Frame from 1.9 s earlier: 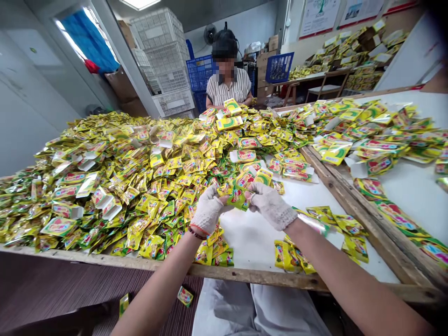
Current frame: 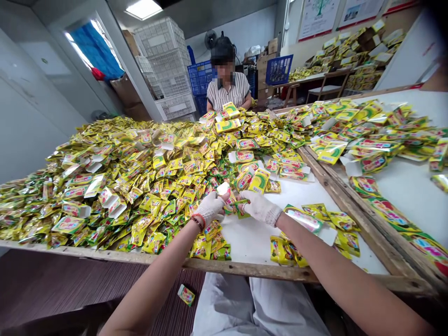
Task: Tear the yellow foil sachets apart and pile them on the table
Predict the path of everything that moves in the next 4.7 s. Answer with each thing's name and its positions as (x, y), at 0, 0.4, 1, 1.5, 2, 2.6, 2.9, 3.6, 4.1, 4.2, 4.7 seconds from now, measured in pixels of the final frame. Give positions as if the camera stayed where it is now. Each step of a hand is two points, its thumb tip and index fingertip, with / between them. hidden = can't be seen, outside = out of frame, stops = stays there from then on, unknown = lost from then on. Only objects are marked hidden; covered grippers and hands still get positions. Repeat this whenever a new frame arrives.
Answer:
bunch of yellow and green sachets: (242, 207) (251, 198) (259, 196) (256, 200) hidden hidden hidden hidden hidden hidden hidden
small yellow printed carton: hidden (226, 186) (242, 201) (244, 202) (240, 197) (237, 197) (235, 194) hidden hidden hidden hidden
bunch of yellow and green sachets: hidden hidden hidden hidden hidden hidden hidden hidden (258, 181) (244, 189) (245, 192)
right hand: (240, 205)/(238, 203) (248, 194)/(246, 191) (255, 192)/(255, 191) (254, 197)/(251, 196) (245, 199)/(247, 203) (242, 199)/(250, 202) (242, 194)/(251, 199) (271, 189)/(269, 185) (259, 180)/(264, 179) (248, 188)/(253, 186) (246, 192)/(250, 190)

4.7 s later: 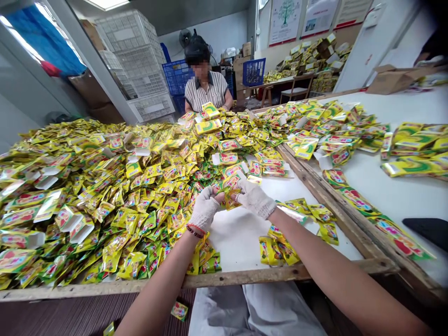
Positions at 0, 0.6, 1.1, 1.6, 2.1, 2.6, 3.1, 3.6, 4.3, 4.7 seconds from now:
small yellow printed carton: (247, 185) (252, 188) (242, 209) (237, 205) (229, 200) (229, 202) (227, 200) hidden hidden hidden
bunch of yellow and green sachets: (230, 196) (272, 167) (262, 175) (249, 194) (241, 196) hidden hidden hidden hidden hidden
bunch of yellow and green sachets: hidden hidden hidden hidden hidden hidden hidden hidden (230, 210) (234, 201)
left hand: (226, 193)/(217, 195) (255, 199)/(246, 187) (248, 223)/(239, 204) (238, 213)/(233, 199) (230, 209)/(226, 195) (230, 208)/(227, 194) (230, 198)/(223, 194) (217, 200)/(220, 193) (224, 214)/(221, 208) (227, 198)/(224, 197)
right hand: (232, 196)/(236, 193) (266, 160)/(269, 161) (256, 170)/(263, 173) (241, 183)/(249, 189) (241, 193)/(238, 192) (235, 200)/(235, 202) (235, 198)/(246, 202) (264, 162)/(257, 168) (237, 214)/(233, 204) (238, 205)/(236, 201)

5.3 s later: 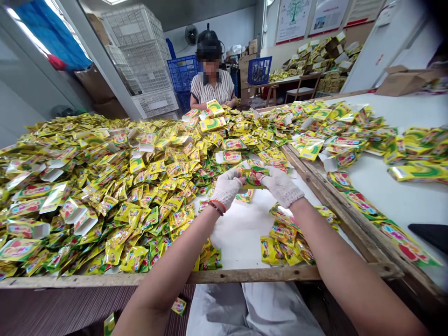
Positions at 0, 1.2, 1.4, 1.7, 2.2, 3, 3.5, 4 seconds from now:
bunch of yellow and green sachets: (252, 176) (254, 183) (253, 188) (251, 188) hidden hidden hidden hidden
left hand: (249, 177)/(244, 178) (238, 202)/(229, 188) (238, 205)/(233, 191) (238, 205)/(234, 192) (236, 205)/(236, 189) (234, 190)/(229, 188) (207, 206)/(208, 202) unknown
right hand: (254, 175)/(254, 175) (253, 183)/(253, 183) (252, 187)/(251, 188) (249, 189)/(256, 192) (241, 196)/(247, 203) (237, 190)/(244, 195) (251, 181)/(243, 182) (222, 202)/(223, 204)

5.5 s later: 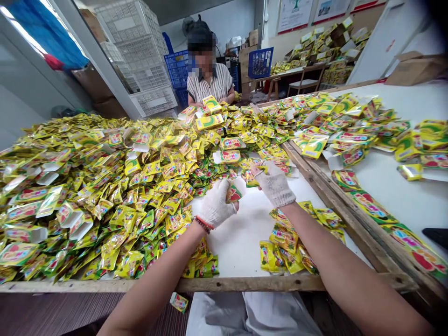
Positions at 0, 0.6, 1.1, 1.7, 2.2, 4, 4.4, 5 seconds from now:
bunch of yellow and green sachets: (258, 171) (241, 190) hidden hidden hidden hidden hidden hidden
bunch of yellow and green sachets: hidden hidden hidden hidden hidden (225, 196) (222, 192) (278, 157)
left hand: (236, 201)/(231, 185) (232, 210)/(229, 194) (229, 205)/(226, 184) (230, 190)/(226, 188) (216, 196)/(216, 192) (209, 186)/(204, 187) (219, 190)/(215, 190) (243, 178)/(251, 170)
right hand: (252, 168)/(253, 169) (238, 189)/(237, 187) (238, 190)/(237, 188) (233, 189)/(242, 194) (244, 180)/(243, 178) (228, 197)/(229, 202) (228, 192)/(231, 196) (263, 163)/(259, 164)

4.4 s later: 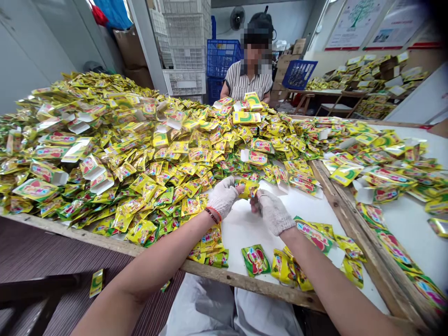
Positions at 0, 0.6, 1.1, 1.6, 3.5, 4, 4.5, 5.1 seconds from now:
bunch of yellow and green sachets: (249, 189) (317, 172) (314, 176) (273, 195) hidden hidden hidden hidden
small yellow printed carton: (279, 175) (279, 175) (278, 198) (252, 195) hidden hidden hidden hidden
bunch of yellow and green sachets: hidden hidden hidden hidden (260, 206) (258, 206) (267, 193) (262, 198)
small green sachet: hidden hidden hidden hidden (238, 208) (238, 204) (249, 205) (249, 205)
left hand: (248, 187)/(241, 185) (268, 182)/(279, 177) (275, 202)/(279, 193) (252, 202)/(251, 190) (236, 186)/(233, 182) (237, 198)/(236, 191) (240, 199)/(232, 191) (256, 195)/(253, 198)
right hand: (254, 191)/(254, 196) (299, 173)/(291, 174) (319, 168)/(308, 169) (273, 191)/(271, 191) unknown

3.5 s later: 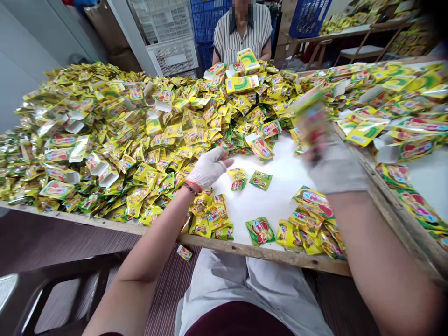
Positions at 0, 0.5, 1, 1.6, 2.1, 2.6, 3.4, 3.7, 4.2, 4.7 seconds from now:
bunch of yellow and green sachets: (260, 180) (260, 180) (266, 165) (259, 171) (306, 147) (286, 155) (275, 168) (274, 167) (275, 174) hidden
small green sachet: (238, 185) (240, 181) (252, 181) stops
small yellow printed carton: (260, 147) (260, 147) (260, 147) (260, 147) (262, 145) (239, 172) (251, 174) (252, 171) (256, 174) (260, 175)
left hand: (233, 163)/(231, 159) (239, 175)/(236, 169) (242, 175)/(233, 169) (256, 169)/(253, 173) (266, 141)/(257, 142) (249, 179)/(236, 165) (248, 184)/(254, 168) (250, 182)/(253, 164) (251, 183)/(255, 165) (250, 183)/(260, 167)

